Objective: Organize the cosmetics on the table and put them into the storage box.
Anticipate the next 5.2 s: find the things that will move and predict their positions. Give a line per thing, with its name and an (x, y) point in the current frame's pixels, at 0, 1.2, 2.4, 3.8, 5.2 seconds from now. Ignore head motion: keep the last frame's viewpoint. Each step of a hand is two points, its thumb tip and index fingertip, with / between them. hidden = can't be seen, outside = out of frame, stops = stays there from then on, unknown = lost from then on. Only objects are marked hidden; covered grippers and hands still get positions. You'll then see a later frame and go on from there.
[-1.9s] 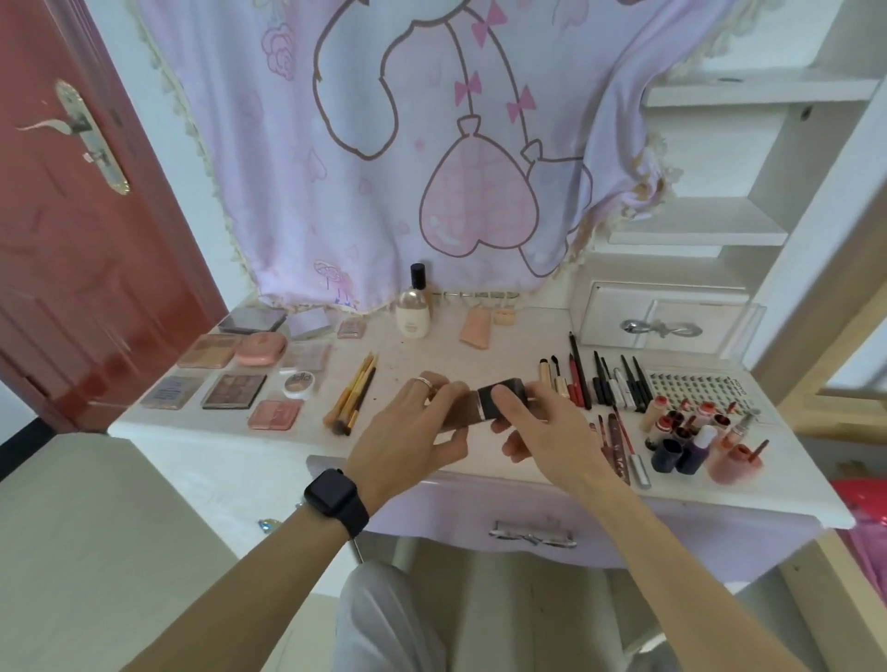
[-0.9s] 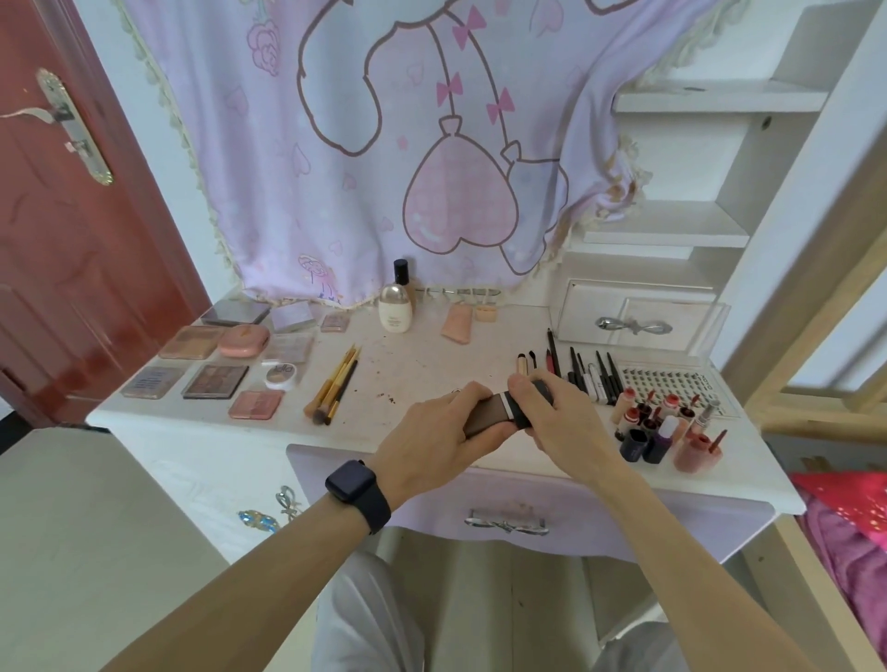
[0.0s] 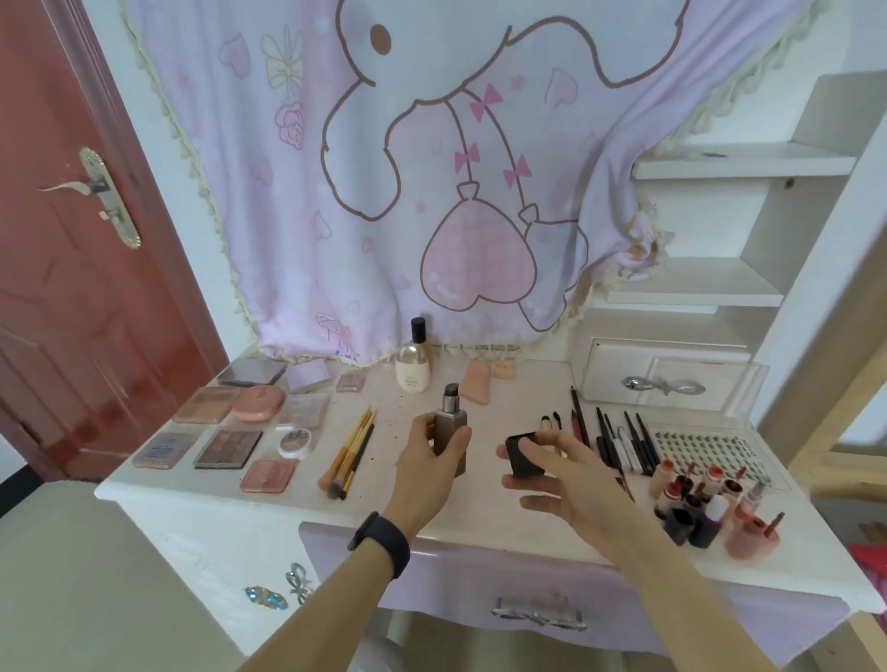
brown square foundation bottle: (450, 431) (476, 398) stops
black square cap: (524, 454) (514, 405) stops
cream oval bottle: (413, 376) (413, 376) (408, 376) (519, 524) (491, 506)
shiny domed cap: (412, 355) (412, 355) (410, 351) (549, 518) (526, 499)
left hand: (465, 426)/(449, 413) (475, 408)/(470, 385) (417, 384)/(391, 354) (533, 551)/(515, 484) (504, 517)/(490, 476)
right hand: (519, 443)/(517, 441) (500, 408)/(517, 393) (465, 461)/(466, 430) (545, 494)/(548, 539) (518, 478)/(513, 495)

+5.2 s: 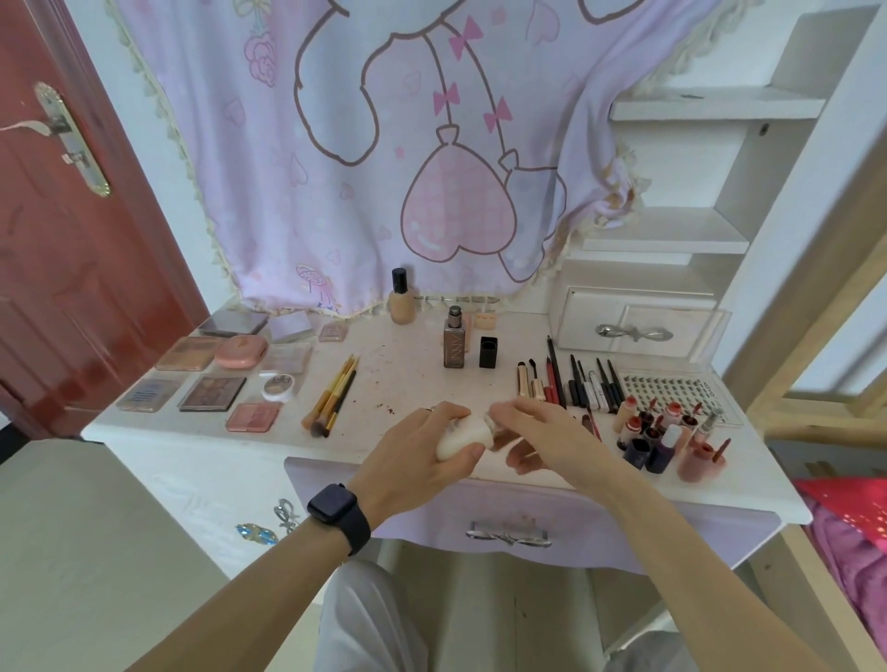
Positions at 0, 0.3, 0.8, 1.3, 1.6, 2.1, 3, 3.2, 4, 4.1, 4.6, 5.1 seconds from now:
cream oval bottle: (464, 436) (465, 438) (430, 397) (443, 374) (443, 367) stops
shiny domed cap: (496, 428) (497, 431) (499, 397) (490, 385) stops
beige foundation bottle: (401, 306) (401, 306) (401, 306) (401, 306) (401, 306) (401, 306) (401, 305) (400, 302) (406, 364) (424, 397) (489, 448) (477, 440)
black round cap with applicator: (399, 280) (399, 280) (399, 280) (399, 280) (399, 280) (399, 280) (399, 279) (399, 280) (429, 333) (460, 379) (525, 440) (521, 434)
left hand: (476, 445)/(465, 411) (475, 447)/(462, 411) (445, 403)/(430, 371) (467, 382)/(430, 356) (467, 376)/(428, 351) (477, 376)/(435, 354) (415, 316)/(380, 296) (419, 305)/(397, 301) (428, 372)/(408, 347) (445, 410)/(429, 378) (500, 462)/(490, 430) (487, 453)/(480, 419)
right hand: (489, 409)/(485, 426) (485, 405)/(486, 426) (501, 398)/(492, 393) (486, 391)/(488, 378) (488, 378)/(485, 368) (487, 378)/(486, 366) (451, 437)/(453, 418) (452, 437)/(454, 415) (457, 418)/(454, 419) (490, 378)/(470, 403) (530, 424)/(523, 435) (521, 436)/(519, 416)

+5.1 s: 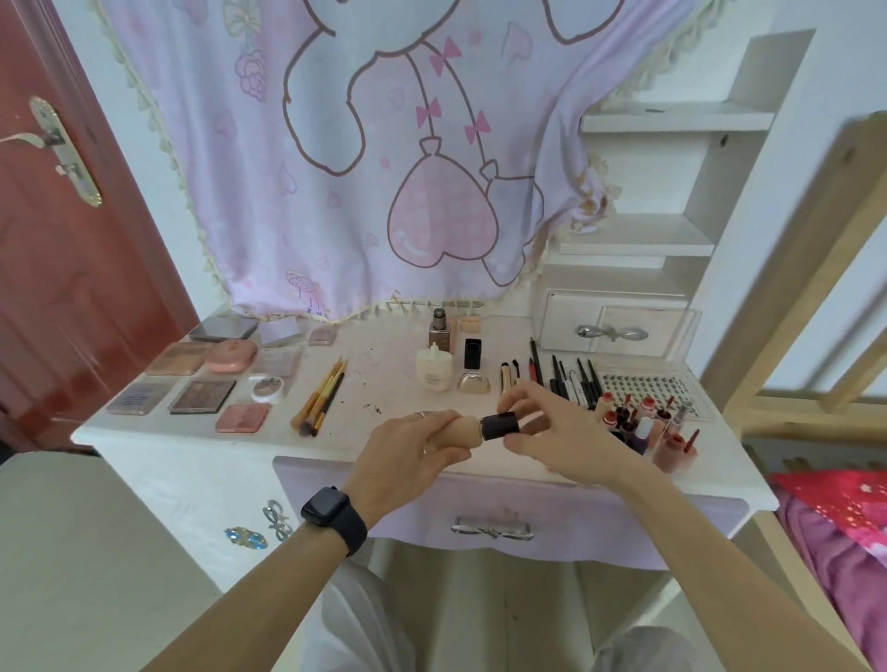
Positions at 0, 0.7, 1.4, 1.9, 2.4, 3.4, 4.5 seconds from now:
beige foundation bottle: (459, 434) (442, 429) (440, 420) (436, 416) (429, 413) (411, 385) (422, 391)
black round cap with applicator: (499, 425) (481, 423) (485, 407) (497, 398) (508, 392) (484, 393) (466, 403)
left hand: (468, 445)/(462, 413) (451, 440)/(444, 405) (449, 430)/(445, 397) (444, 430)/(436, 395) (437, 428)/(428, 393) (426, 395)/(412, 377) (430, 409)/(419, 393)
right hand: (500, 428)/(498, 409) (481, 406)/(486, 419) (469, 411)/(469, 385) (489, 400)/(486, 392) (499, 395)/(496, 383) (481, 405)/(479, 386) (459, 413)/(469, 390)

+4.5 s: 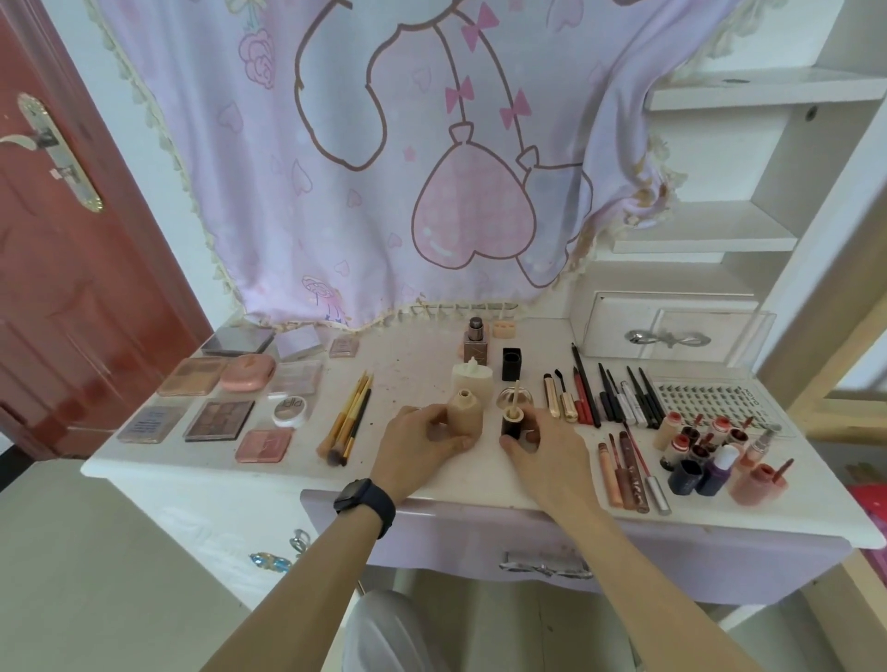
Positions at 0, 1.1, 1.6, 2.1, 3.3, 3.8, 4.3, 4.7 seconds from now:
pink square blush compact: (263, 445) (263, 445) (264, 450) (293, 464) (410, 460) (411, 478) (402, 464) (419, 481)
left hand: (472, 434)/(457, 414) (301, 446)/(266, 422) (287, 449)/(269, 438) (320, 477)/(265, 430) (419, 460)/(404, 420) (409, 464)/(406, 432) (410, 461)/(401, 423) (435, 500)/(428, 438)
right hand: (504, 436)/(513, 409) (434, 497)/(429, 473) (375, 481)/(386, 463) (375, 447)/(369, 458) (417, 468)/(410, 453) (417, 484)/(407, 456) (416, 491)/(413, 460) (417, 467)/(411, 470)

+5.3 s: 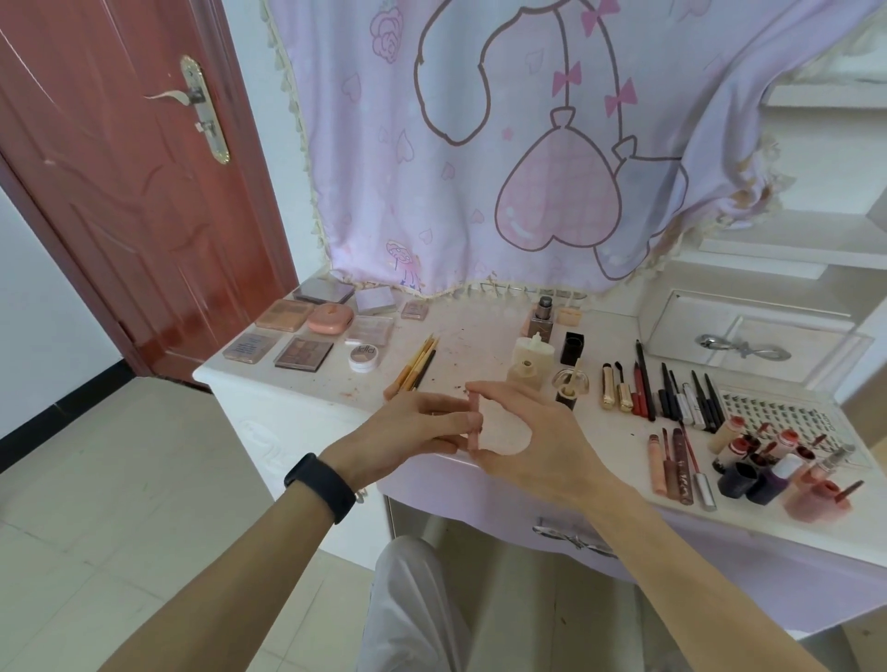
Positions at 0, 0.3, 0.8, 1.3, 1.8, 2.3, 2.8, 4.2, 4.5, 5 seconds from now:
pink square blush compact: (474, 423) (482, 421) (487, 424) (445, 407) (415, 419) (460, 348) (491, 321) stops
small round white concealer pot: (363, 359) (363, 359) (363, 359) (363, 359) (363, 359) (363, 359) (363, 359) (359, 358) (394, 359) (486, 390)
round clear lid with logo: (363, 353) (363, 353) (363, 353) (363, 353) (363, 353) (363, 353) (363, 353) (360, 353) (396, 353) (496, 386)
left hand: (481, 417)/(483, 415) (488, 443)/(489, 394) (486, 436)/(496, 391) (431, 426)/(445, 389) (427, 436)/(427, 397) (467, 357)/(463, 354) (500, 324)/(475, 311) (374, 361)/(352, 348) (412, 373)/(377, 328) (502, 410)/(489, 366)
right hand: (474, 447)/(469, 381) (492, 405)/(473, 418) (490, 433)/(484, 402) (476, 373)/(466, 383) (450, 379)/(436, 386) (480, 449)/(474, 429) (479, 453)/(473, 420) (448, 432)/(447, 398) (449, 403)/(446, 388) (506, 390)/(492, 387)

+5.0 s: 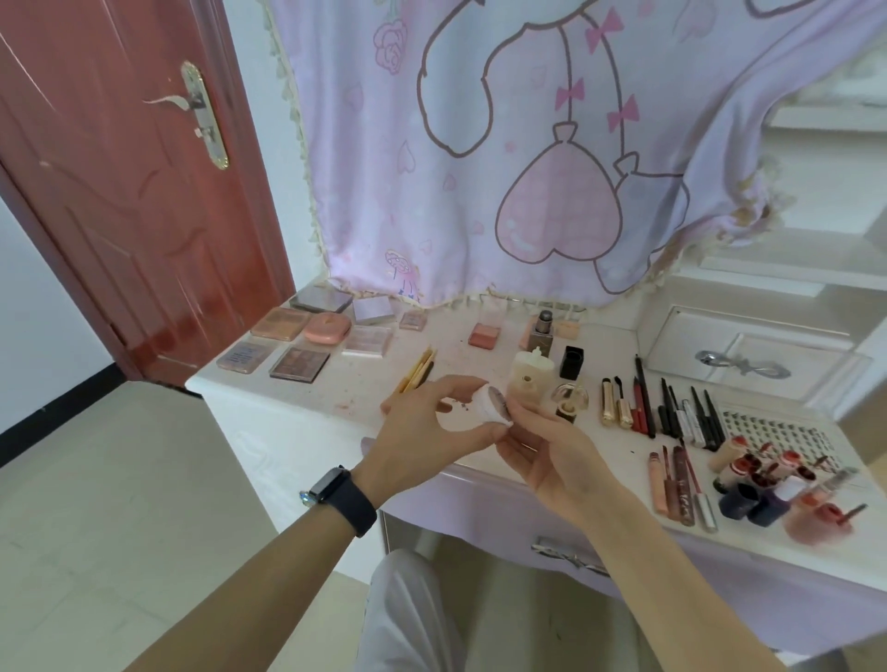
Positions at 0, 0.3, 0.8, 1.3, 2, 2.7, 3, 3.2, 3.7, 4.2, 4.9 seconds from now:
small round white concealer pot: (486, 407) (499, 424) (471, 415) (473, 416) (461, 418) (461, 417) (469, 386) (477, 363) stops
round clear lid with logo: (496, 403) (508, 422) (479, 412) (482, 410) (491, 405) (503, 454) (503, 458) (503, 457) (523, 453) stops
left hand: (503, 428)/(490, 382) (511, 440)/(505, 394) (476, 406)/(475, 404) (470, 395)/(491, 415) (451, 407)/(469, 409) (474, 429)/(462, 385) (479, 389)/(464, 368) (484, 365)/(469, 345) (485, 366)/(465, 341) (472, 376)/(457, 338) (392, 350)/(365, 335)
right hand: (507, 407)/(492, 404) (515, 406)/(496, 428) (490, 399)/(475, 436) (480, 427)/(477, 387) (484, 428)/(488, 386) (486, 466)/(504, 428) (491, 474)/(508, 428) (493, 470)/(507, 427) (513, 462)/(531, 422) (514, 469)/(536, 426) (420, 422)/(436, 418)

